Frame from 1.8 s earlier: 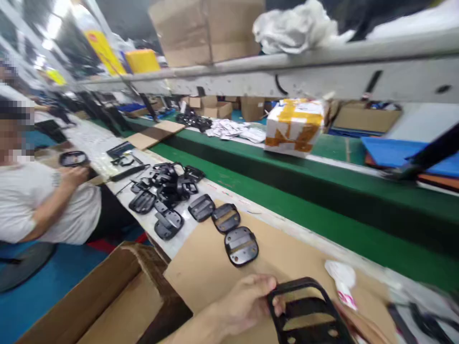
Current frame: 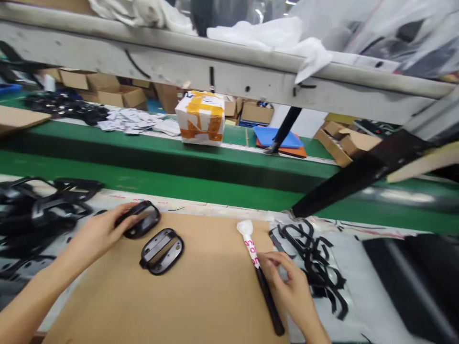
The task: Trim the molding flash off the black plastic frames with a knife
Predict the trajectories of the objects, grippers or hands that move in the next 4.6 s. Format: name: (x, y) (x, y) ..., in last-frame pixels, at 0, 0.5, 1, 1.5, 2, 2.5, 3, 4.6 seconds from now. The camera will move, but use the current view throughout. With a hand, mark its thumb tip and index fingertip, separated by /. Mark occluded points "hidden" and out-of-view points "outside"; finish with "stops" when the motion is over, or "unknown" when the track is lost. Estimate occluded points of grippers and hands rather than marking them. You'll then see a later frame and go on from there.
black slotted plastic frame: (141, 219) (179, 235) (218, 251) (219, 255) (220, 271) (239, 311) (229, 312) (214, 303)
black U-shaped plastic handle: hidden (309, 263) (260, 248) (215, 234) (216, 245) (216, 303) (212, 301) (196, 284)
right hand: (270, 260)/(264, 256) (297, 256)/(293, 255) (235, 281)/(229, 277) (231, 284)/(211, 276) (237, 271)/(237, 259) (235, 275)/(233, 268) (233, 277)/(231, 275) (228, 280)/(225, 270)

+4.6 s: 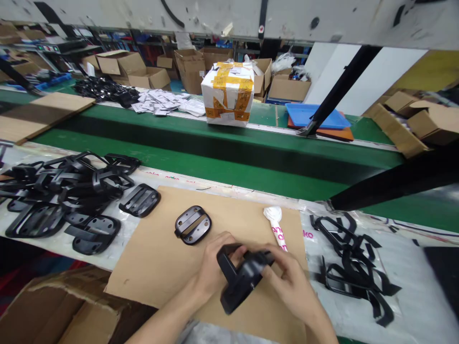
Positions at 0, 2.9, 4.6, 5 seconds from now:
black slotted plastic frame: (245, 281) (257, 247) (255, 219) (256, 218)
hammer with white-wrapped head: (280, 239) (276, 253) (263, 269) (267, 266)
black U-shaped plastic handle: (225, 260) (240, 240) (244, 212) (245, 211)
left hand: (245, 248)/(236, 260) (244, 256)/(227, 263) (239, 213)/(236, 215) (239, 213)/(236, 214)
right hand: (258, 262)/(253, 251) (261, 271)/(263, 274) (265, 283)/(266, 272) (268, 280)/(268, 269)

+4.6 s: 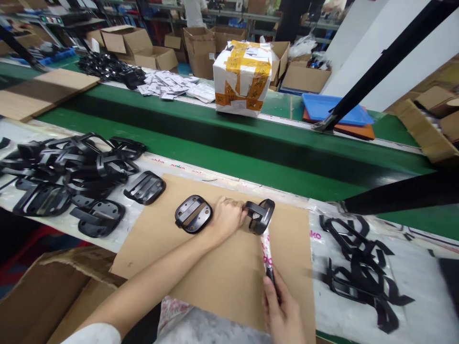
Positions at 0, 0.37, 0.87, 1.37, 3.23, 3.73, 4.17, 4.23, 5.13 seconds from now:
black slotted plastic frame: (262, 216) (263, 215) (256, 215) (252, 263) outside (0, 192) hidden hidden hidden
black slotted plastic frame: (194, 214) (194, 214) (194, 214) (194, 214) (194, 214) (194, 214) (194, 214) (194, 214) (236, 207)
hammer with white-wrapped head: (269, 268) (273, 265) (302, 263) (289, 238) hidden hidden hidden hidden (292, 247)
black U-shaped plastic handle: (251, 207) (252, 207) (243, 202) (230, 233) outside hidden hidden hidden hidden
left hand: (246, 209)/(242, 210) (245, 209)/(242, 209) (247, 209)/(244, 219) (263, 237)/(251, 244) outside outside (17, 179)/(28, 181) (73, 186)/(86, 185) (242, 204)/(245, 199)
right hand: (270, 283)/(270, 270) (273, 280)/(272, 268) (296, 278)/(298, 263) (277, 272)/(279, 245) unknown

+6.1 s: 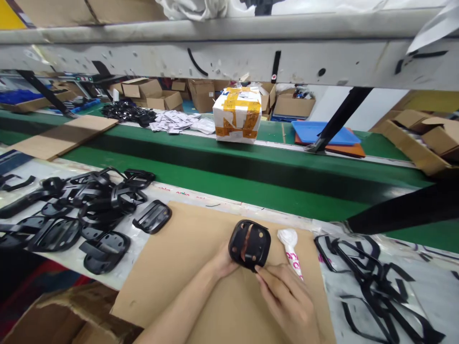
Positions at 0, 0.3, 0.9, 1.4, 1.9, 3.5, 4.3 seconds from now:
black slotted plastic frame: (250, 245) (248, 242) (250, 245) (253, 247) (257, 264) (261, 272) (266, 284)
black U-shaped plastic handle: (254, 267) (249, 264) (244, 265) (239, 252) (246, 262) (245, 267) (249, 281)
left hand: (245, 232)/(250, 237) (243, 231)/(248, 234) (243, 232)/(250, 234) (243, 227)/(248, 249) (248, 233)/(258, 257) (248, 242)/(256, 244) (253, 259)/(262, 258)
right hand: (266, 280)/(258, 275) (262, 276)/(253, 270) (256, 275)/(247, 270) (257, 277)/(247, 272) (270, 249)/(261, 238) (264, 245)/(262, 238) unknown

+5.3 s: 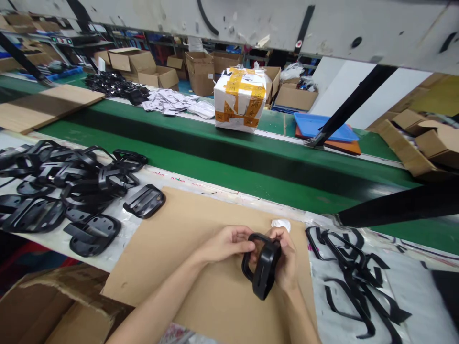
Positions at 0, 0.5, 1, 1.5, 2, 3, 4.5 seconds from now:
black slotted plastic frame: (266, 269) (264, 269) (262, 274) (271, 266) (262, 280) (247, 227) (250, 247)
hammer with white-wrapped head: (282, 226) (282, 226) (282, 226) (282, 226) (282, 226) (258, 274) (272, 262)
black U-shaped plastic handle: (247, 258) (244, 259) (242, 264) (255, 243) (253, 251) (237, 217) hidden
left hand: (256, 243)/(258, 243) (254, 247)/(255, 243) (252, 233)/(245, 247) (255, 257)/(245, 264) unknown
right hand: (281, 238)/(269, 243) (279, 238)/(266, 241) (273, 240)/(264, 245) (286, 238)/(277, 243) (267, 246)/(266, 256) (267, 288)/(259, 279) (258, 279)/(260, 266)

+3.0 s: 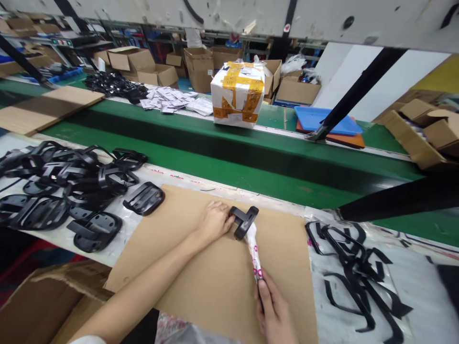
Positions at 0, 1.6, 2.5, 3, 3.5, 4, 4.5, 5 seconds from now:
black slotted plastic frame: (246, 223) (248, 243) (256, 233) (254, 231) (256, 227) (254, 225) (254, 225) (237, 267)
hammer with white-wrapped head: (257, 269) (269, 258) (278, 264) (267, 277) (295, 282) (260, 273) (281, 269) (286, 263)
black U-shaped plastic handle: (237, 213) hidden (245, 223) (244, 220) (245, 218) (244, 217) (244, 217) (214, 240)
left hand: (233, 214)/(229, 218) (241, 247)/(230, 256) (240, 226)/(237, 226) (239, 222)/(237, 222) (237, 220)/(237, 221) (237, 219)/(236, 221) (238, 218)/(237, 221) (247, 243)/(238, 253)
right hand: (265, 283)/(259, 274) (255, 274)/(259, 261) (269, 257)/(265, 254) (270, 289)/(266, 279) (285, 289)/(279, 277) (270, 284)/(262, 276) (275, 280)/(273, 269) (282, 277)/(281, 260)

